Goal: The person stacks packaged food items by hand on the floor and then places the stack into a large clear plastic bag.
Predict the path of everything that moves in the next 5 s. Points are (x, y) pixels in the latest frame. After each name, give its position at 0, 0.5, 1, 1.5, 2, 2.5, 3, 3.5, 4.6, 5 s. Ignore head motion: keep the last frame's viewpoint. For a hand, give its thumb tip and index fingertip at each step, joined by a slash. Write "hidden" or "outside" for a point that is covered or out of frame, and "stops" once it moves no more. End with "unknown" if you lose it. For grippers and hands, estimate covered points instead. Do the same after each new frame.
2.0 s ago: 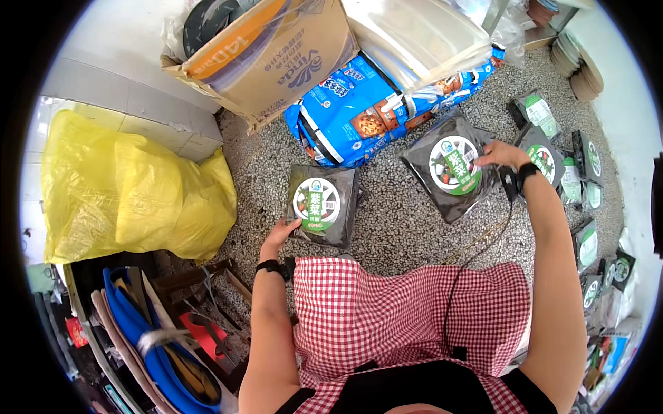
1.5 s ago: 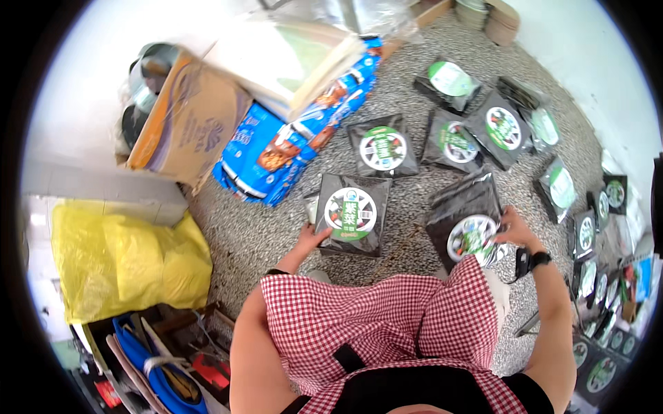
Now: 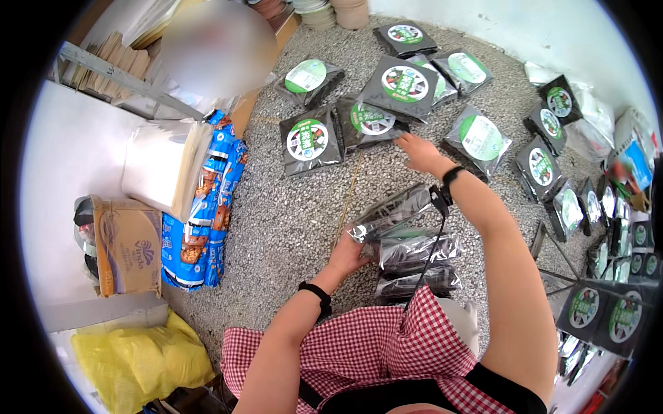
dark seaweed packet with round green label: (416, 249) (396, 251) (418, 245) (416, 247) (419, 246) (416, 251) (425, 248) (430, 250) (293, 215) (73, 322)
dark seaweed packet with round green label: (392, 212) (370, 218) (403, 217) (403, 214) (405, 212) (402, 212) (415, 220) (427, 221) (330, 198) (110, 296)
dark seaweed packet with round green label: hidden hidden hidden hidden hidden hidden hidden (401, 302) (242, 222) (70, 291)
dark seaweed packet with round green label: (417, 283) (417, 283) (417, 283) (417, 283) (417, 283) (417, 283) (417, 283) (428, 277) (259, 217) hidden
dark seaweed packet with round green label: (370, 122) (365, 123) (387, 182) (400, 164) (394, 159) (382, 155) (396, 189) (426, 186) (408, 181) (338, 204)
left hand: (366, 258)/(369, 236) (347, 262)/(347, 244) (368, 249)/(365, 235) (369, 252)/(366, 239) (368, 252)/(366, 238) (365, 252)/(365, 235) (368, 259)/(362, 243) (386, 276)/(400, 281) (232, 220)/(252, 217) (69, 284)/(97, 267)
right hand: (413, 161)/(401, 141) (397, 145)/(381, 121) (395, 168)/(387, 162) (424, 183)/(410, 153) (426, 185)/(398, 154) (419, 158)/(405, 143) (394, 204)/(388, 181) (436, 204)/(423, 178) (360, 220)/(368, 178) (105, 395)/(256, 189)

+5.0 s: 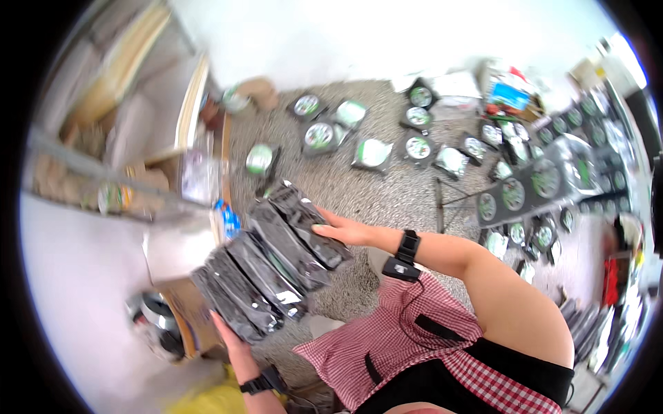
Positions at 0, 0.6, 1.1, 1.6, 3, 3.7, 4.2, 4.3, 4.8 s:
dark seaweed packet with round green label: (266, 274) (634, 196) (611, 178) (594, 179) (585, 164) (578, 161) stops
dark seaweed packet with round green label: (287, 246) (641, 204) (615, 176) (598, 177) (587, 163) (581, 161) stops
dark seaweed packet with round green label: (221, 305) (634, 156) (602, 163) (577, 176) (570, 154) (573, 164) stops
dark seaweed packet with round green label: (243, 292) (634, 175) (609, 172) (590, 179) (581, 158) (574, 160) (572, 166) stops
dark seaweed packet with round green label: (309, 225) hidden (648, 187) (624, 170) (604, 159) (561, 180) (585, 165) stops
large clear plastic bag: (539, 184) (539, 184) (539, 184) (539, 184) (539, 184) (539, 184) (557, 176) (562, 173) (580, 166)
left hand: (211, 310)/(222, 295) (619, 127)/(603, 142) (600, 121)/(588, 142) (566, 134)/(563, 163) (584, 177)/(587, 163) (583, 193)/(586, 181) (582, 194)/(584, 180) stops
right hand: (317, 229)/(315, 206) (653, 223)/(642, 206) (638, 157)/(621, 150) (609, 143)/(594, 154) (589, 167)/(589, 154) (551, 172)/(543, 183) (561, 142)/(558, 154) (564, 139)/(562, 147) (585, 168)/(587, 165)

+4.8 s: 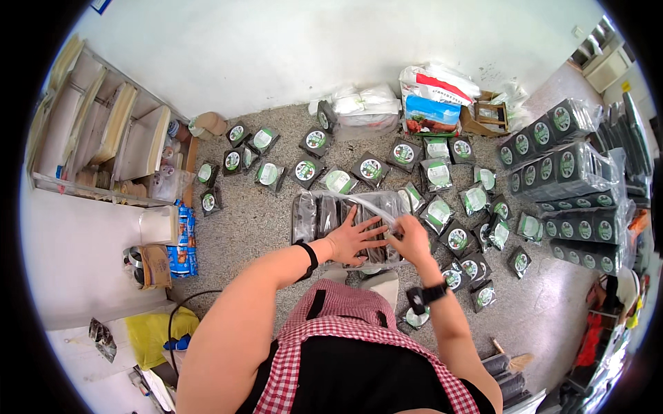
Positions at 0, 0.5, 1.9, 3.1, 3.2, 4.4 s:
dark seaweed packet with round green label: (348, 215) (348, 215) (351, 233) outside outside (601, 336)
dark seaweed packet with round green label: (369, 215) (369, 215) (373, 241) outside outside (598, 347)
dark seaweed packet with round green label: (305, 218) (305, 218) (298, 223) outside outside (611, 331)
dark seaweed packet with round green label: (326, 217) (326, 217) (325, 228) outside outside (606, 332)
dark seaweed packet with round green label: (390, 215) (390, 215) (396, 248) outside outside (593, 352)
large clear plastic bag: (350, 228) (350, 237) (340, 242) outside outside (599, 359)
left hand: (365, 255)/(388, 239) (333, 239)/(334, 213) (272, 215)/(272, 218) (574, 363)/(567, 366) (580, 365)/(575, 369) (629, 311)/(628, 312)
right hand: (396, 230)/(403, 227) (418, 235)/(424, 234) (431, 253)/(433, 257) outside outside outside

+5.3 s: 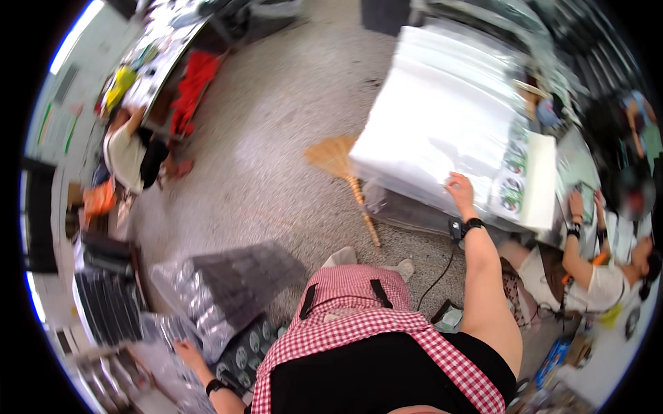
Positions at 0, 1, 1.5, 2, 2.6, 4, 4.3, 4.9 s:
large clear plastic bag: (435, 129) (483, 247) (501, 392) outside outside outside outside outside
left hand: (183, 333)/(178, 331) (444, 304)/(453, 308) (458, 411)/(464, 409) outside (530, 409)/(536, 405) outside outside outside
right hand: (452, 188)/(456, 186) (442, 335)/(443, 333) (452, 407)/(468, 412) outside outside outside outside outside

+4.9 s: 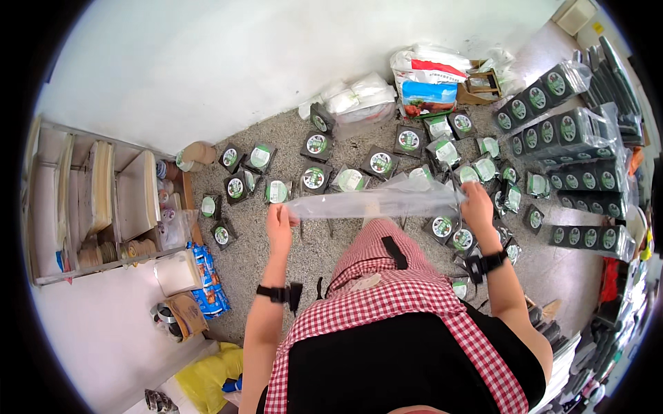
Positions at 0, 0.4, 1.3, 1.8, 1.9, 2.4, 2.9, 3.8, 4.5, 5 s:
large clear plastic bag: (378, 199) (382, 193) (387, 206) (373, 196) (376, 195) (386, 206) (387, 206) (390, 209) (384, 218) (375, 229)
left hand: (284, 208)/(286, 208) (282, 190)/(284, 190) (305, 207)/(305, 205) (294, 192)/(291, 194) (298, 189)/(295, 194) (300, 225)/(302, 232) (313, 221)/(316, 224) (331, 247)/(329, 237) (318, 196)/(318, 207) (319, 207)/(321, 210)
right hand: (465, 198)/(465, 194) (474, 199)/(480, 202) (471, 200)/(468, 200) (449, 179)/(452, 176) (451, 177)/(451, 176) (455, 202)/(455, 206) (455, 199)/(454, 204) (442, 225)/(444, 222) (438, 195)/(431, 199) (428, 192)/(426, 196)

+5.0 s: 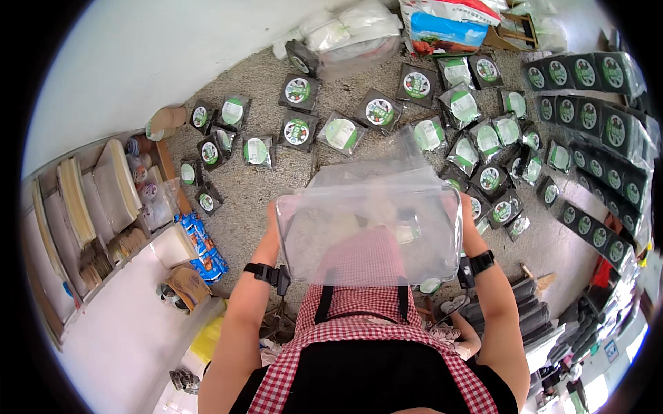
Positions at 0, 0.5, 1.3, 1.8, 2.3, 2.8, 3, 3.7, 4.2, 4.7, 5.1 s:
large clear plastic bag: (370, 223) (375, 223) (257, 179) stops
dark seaweed packet with round green label: hidden hidden (208, 201) (208, 201) (218, 196) (203, 180) (212, 152) (230, 132) (238, 152) (240, 162) (239, 164)
dark seaweed packet with round green label: hidden hidden (209, 155) (209, 155) (206, 154) (232, 156) (241, 161) (241, 171) (239, 177) hidden hidden
dark seaweed packet with round green label: hidden hidden (216, 142) (216, 142) (216, 142) (216, 142) (216, 142) (218, 133) (226, 140) (238, 146) (234, 151)
dark seaweed packet with round green label: hidden hidden (266, 147) (266, 147) (266, 147) (266, 147) (266, 147) (245, 163) (240, 168) (235, 174) (235, 174)
dark seaweed packet with round green label: hidden hidden (228, 115) (228, 115) (228, 115) (228, 115) (228, 115) (228, 115) (228, 115) (227, 112) (232, 137)
left hand: (299, 203)/(302, 203) (305, 194)/(305, 204) (235, 225)/(238, 222) (205, 231)/(201, 227) (214, 199)/(216, 200) (195, 181)/(199, 177) (203, 159)/(210, 155) (223, 143)/(228, 142) (234, 163)/(228, 154) (237, 171)/(234, 160) (222, 165)/(221, 158)
right hand: (443, 197)/(439, 199) (435, 192)/(432, 197) (364, 284)/(368, 285) (228, 161)/(239, 143) (224, 142)/(234, 137) (255, 149)/(262, 138) (263, 149)/(266, 136) (259, 164)/(268, 157) (263, 175)/(262, 162) (245, 109)/(253, 109) (258, 126)/(258, 120)

